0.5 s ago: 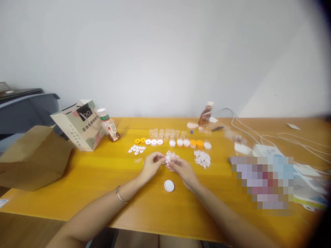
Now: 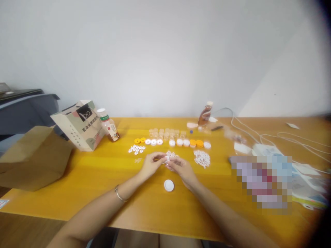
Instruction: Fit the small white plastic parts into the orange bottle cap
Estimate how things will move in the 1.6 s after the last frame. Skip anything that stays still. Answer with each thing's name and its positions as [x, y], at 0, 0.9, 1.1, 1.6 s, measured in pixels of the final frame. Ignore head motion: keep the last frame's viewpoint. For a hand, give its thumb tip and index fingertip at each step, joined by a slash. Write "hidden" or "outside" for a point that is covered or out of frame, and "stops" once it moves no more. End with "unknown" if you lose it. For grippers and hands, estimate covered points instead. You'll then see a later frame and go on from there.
round white plastic cap: [169, 185] [169, 185] [167, 181] [166, 172]
small white plastic part: [167, 158] [163, 155] [162, 154] [164, 167]
left hand: [167, 159]/[167, 156] [162, 155]/[161, 154] [162, 154]/[162, 150] [164, 167]/[167, 165]
right hand: [168, 162]/[167, 159] [173, 198]/[169, 180] [167, 188]/[167, 181] [164, 179]/[166, 172]

